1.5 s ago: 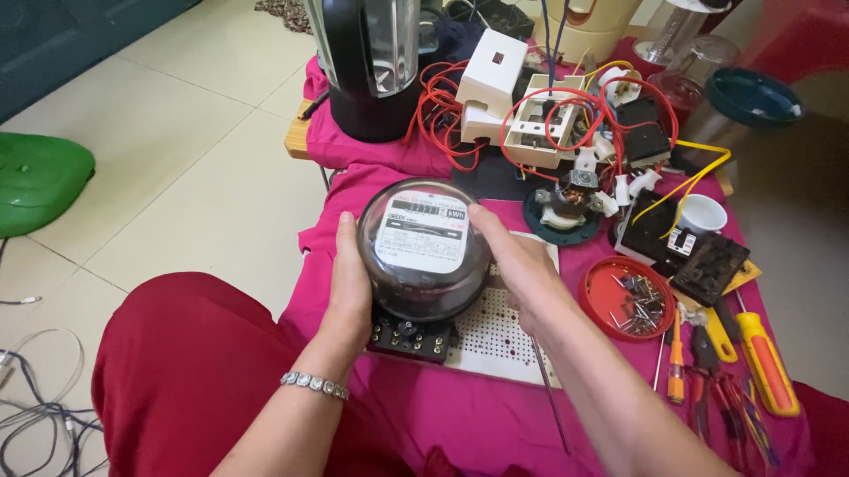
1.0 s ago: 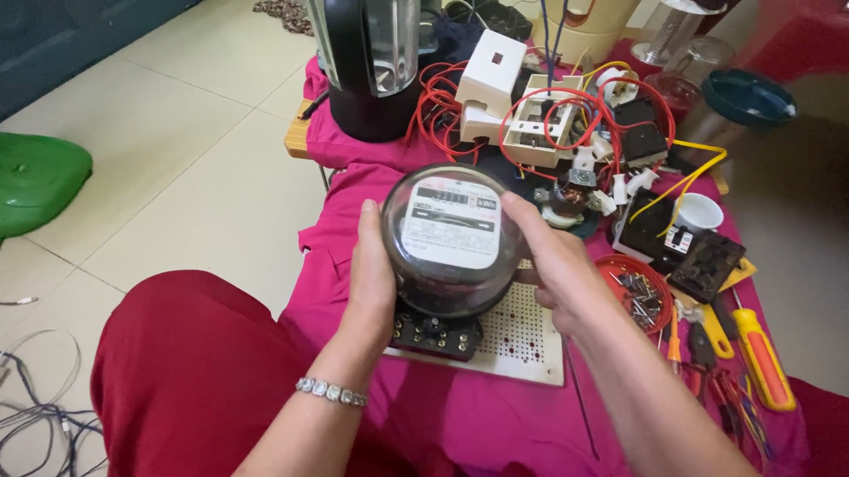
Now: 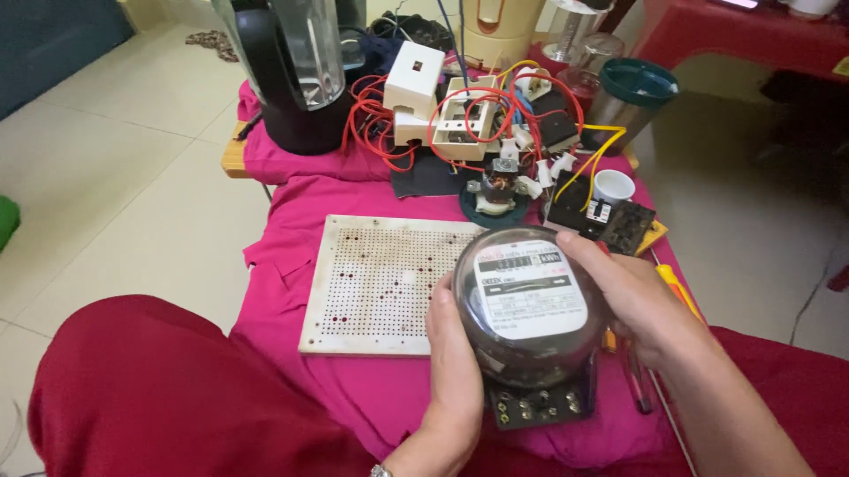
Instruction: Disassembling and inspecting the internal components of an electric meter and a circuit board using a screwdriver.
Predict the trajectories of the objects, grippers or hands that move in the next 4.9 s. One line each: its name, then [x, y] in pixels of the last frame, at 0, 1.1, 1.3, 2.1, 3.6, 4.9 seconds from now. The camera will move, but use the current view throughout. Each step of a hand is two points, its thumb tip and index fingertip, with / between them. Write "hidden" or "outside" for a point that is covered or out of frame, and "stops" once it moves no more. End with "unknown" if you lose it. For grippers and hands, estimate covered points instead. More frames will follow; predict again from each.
electric meter with clear dome: [531, 318] [471, 296] [462, 291] [455, 294] [358, 261] [358, 265]
white perforated board: [401, 286] [401, 286] [401, 286] [375, 287] [286, 273] [311, 287]
long red-handled screwdriver: [655, 378] [567, 353] [562, 350] [572, 352] [465, 320] [492, 326]
small metal screw: hidden hidden hidden [367, 229] [280, 209] hidden
left hand: [437, 297]/[460, 274] [392, 276]/[404, 257] [382, 250]/[404, 240] [335, 269]/[309, 285] [271, 250]/[257, 264] [243, 250]/[231, 273]
right hand: [573, 239]/[558, 274] [512, 227]/[504, 258] [486, 224]/[505, 247] [492, 229]/[504, 263] [387, 199]/[410, 228] [421, 222]/[434, 258]

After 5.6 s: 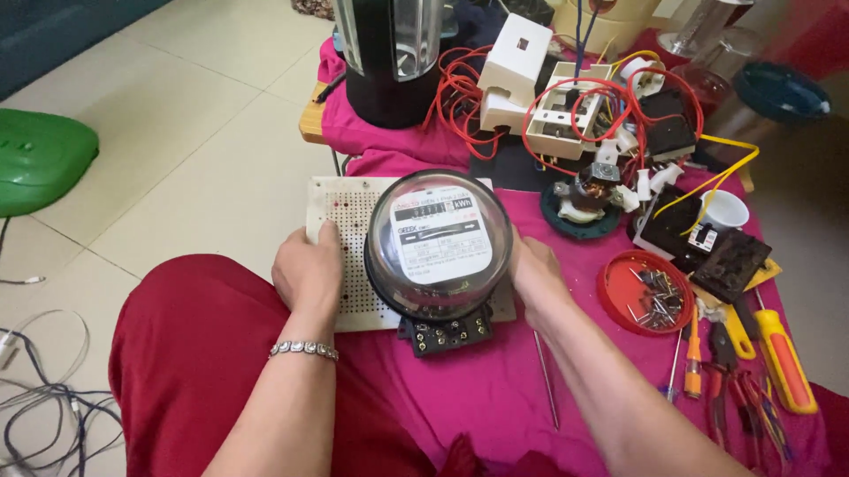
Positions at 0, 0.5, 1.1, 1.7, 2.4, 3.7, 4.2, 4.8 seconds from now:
electric meter with clear dome: [439, 256] [423, 275] [516, 330] [523, 347] [529, 359] [356, 142] [362, 152] [369, 158]
white perforated board: [378, 258] [376, 261] [450, 296] [467, 307] [481, 309] stops
long red-handled screwdriver: [537, 339] [531, 349] [633, 363] [646, 392] [662, 433] [452, 218] [460, 237] [461, 236]
small metal screw: [363, 183] [358, 195] [437, 227] [458, 239] [474, 255] stops
left hand: [331, 226]/[315, 234] [324, 232]/[304, 227] [402, 272]/[372, 244] [425, 281]/[390, 254] [433, 293]/[471, 283] [294, 74]/[330, 96] [307, 87]/[341, 101] [323, 112]/[336, 129]
right hand: [496, 223]/[499, 248] [472, 211]/[486, 240] [589, 248]/[569, 287] [590, 275]/[581, 326] [592, 279]/[550, 327] [411, 111]/[401, 144] [420, 130]/[406, 160] [401, 118]/[432, 168]

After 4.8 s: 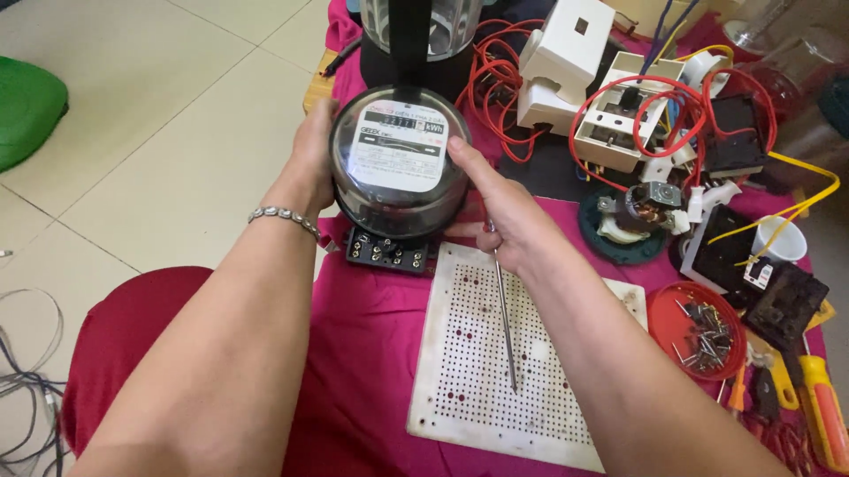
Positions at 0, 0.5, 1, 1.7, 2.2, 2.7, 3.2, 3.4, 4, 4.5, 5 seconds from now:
electric meter with clear dome: [398, 172] [399, 175] [397, 178] [445, 291] [529, 428] stops
white perforated board: [520, 355] [520, 355] [520, 355] [520, 355] [520, 355] [561, 397] [573, 402] [554, 353] [540, 316] [537, 324] [526, 314]
long red-handled screwdriver: [497, 268] [501, 279] [509, 268] [586, 378] [685, 473] [671, 402] outside outside [666, 377] [592, 394] [590, 370]
small metal screw: [514, 295] [514, 295] [514, 295] [514, 295] [514, 295] [528, 315] [551, 292] [524, 245] [491, 228] [480, 241] [478, 233]
left hand: [339, 100]/[352, 119] [362, 104]/[370, 121] [345, 110]/[351, 120] [345, 159]/[351, 152] [422, 305]/[406, 293] [460, 330]/[434, 303] [472, 297]/[465, 296] [451, 275]/[443, 266] [448, 281]/[407, 219] [464, 254]/[432, 247] [471, 265]/[397, 232]
right hand: [442, 129]/[464, 179] [451, 135]/[470, 184] [447, 130]/[466, 183] [525, 268]/[532, 278] [630, 341]/[629, 340] [627, 383]/[656, 362] [662, 373]/[668, 356] [721, 359]/[707, 357] [785, 361]/[705, 361] [600, 423]/[595, 382] [610, 401]/[592, 358]

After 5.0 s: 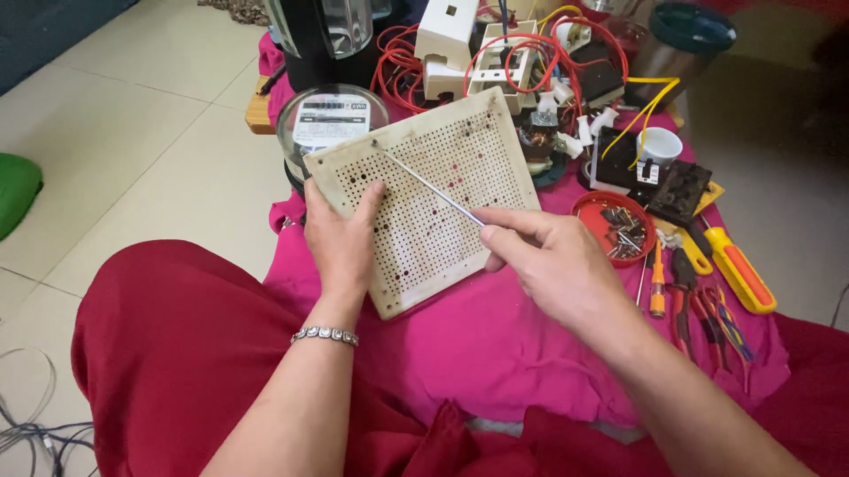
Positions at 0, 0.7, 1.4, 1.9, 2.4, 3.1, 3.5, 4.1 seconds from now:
white perforated board: [427, 200] [443, 186] [451, 197] [452, 194] [462, 190] stops
long red-handled screwdriver: [478, 223] [512, 225] [530, 259] [534, 260] [534, 261] [537, 273] [524, 239] [517, 232]
small metal screw: [375, 143] [396, 132] [406, 149] [405, 151] [416, 147] stops
left hand: [385, 182]/[325, 176] [369, 175]/[365, 156] [384, 177]/[380, 171] [384, 177]/[380, 171] [392, 165]/[388, 160] [396, 157]/[390, 155] stops
right hand: [494, 238]/[480, 216] [533, 244]/[506, 217] [554, 282]/[529, 249] [560, 273]/[525, 253] [582, 264]/[595, 305] [572, 281]/[550, 314] [561, 298]/[536, 236] [555, 287]/[528, 231]

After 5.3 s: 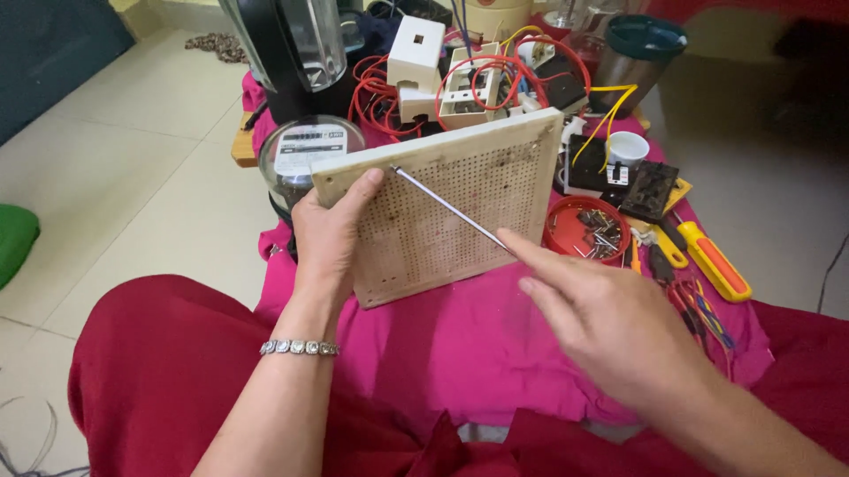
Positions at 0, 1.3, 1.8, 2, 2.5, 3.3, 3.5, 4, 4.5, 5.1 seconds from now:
long red-handled screwdriver: [501, 245] [494, 247] [509, 293] [510, 260] [511, 293] [518, 285] [510, 257] [524, 289] stops
right hand: [532, 289]/[504, 235] [529, 292]/[497, 233] [539, 296]/[506, 296] [538, 309]/[509, 249] [536, 315]/[483, 279] [541, 302]/[489, 276] [543, 313]/[515, 245] [541, 308]/[499, 272] [558, 307]/[490, 283] [562, 298]/[565, 335]

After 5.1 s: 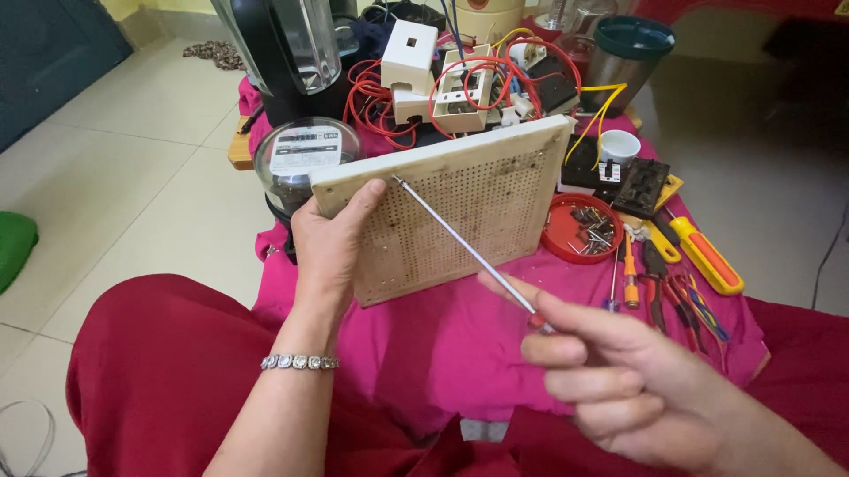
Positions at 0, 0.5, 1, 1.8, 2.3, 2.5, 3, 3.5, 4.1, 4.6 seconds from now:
long red-handled screwdriver: [519, 297] [524, 282] [518, 265] [518, 299] [523, 269] [522, 280] [521, 276] [524, 289] [508, 296] [516, 290]
right hand: [555, 300]/[558, 336] [531, 312]/[514, 243] [546, 312]/[519, 253] [536, 323]/[505, 294] [544, 310]/[530, 259] [547, 328]/[531, 286] [543, 328]/[534, 297] [533, 317]/[514, 307] [517, 310]/[497, 320] [498, 303]/[503, 323]

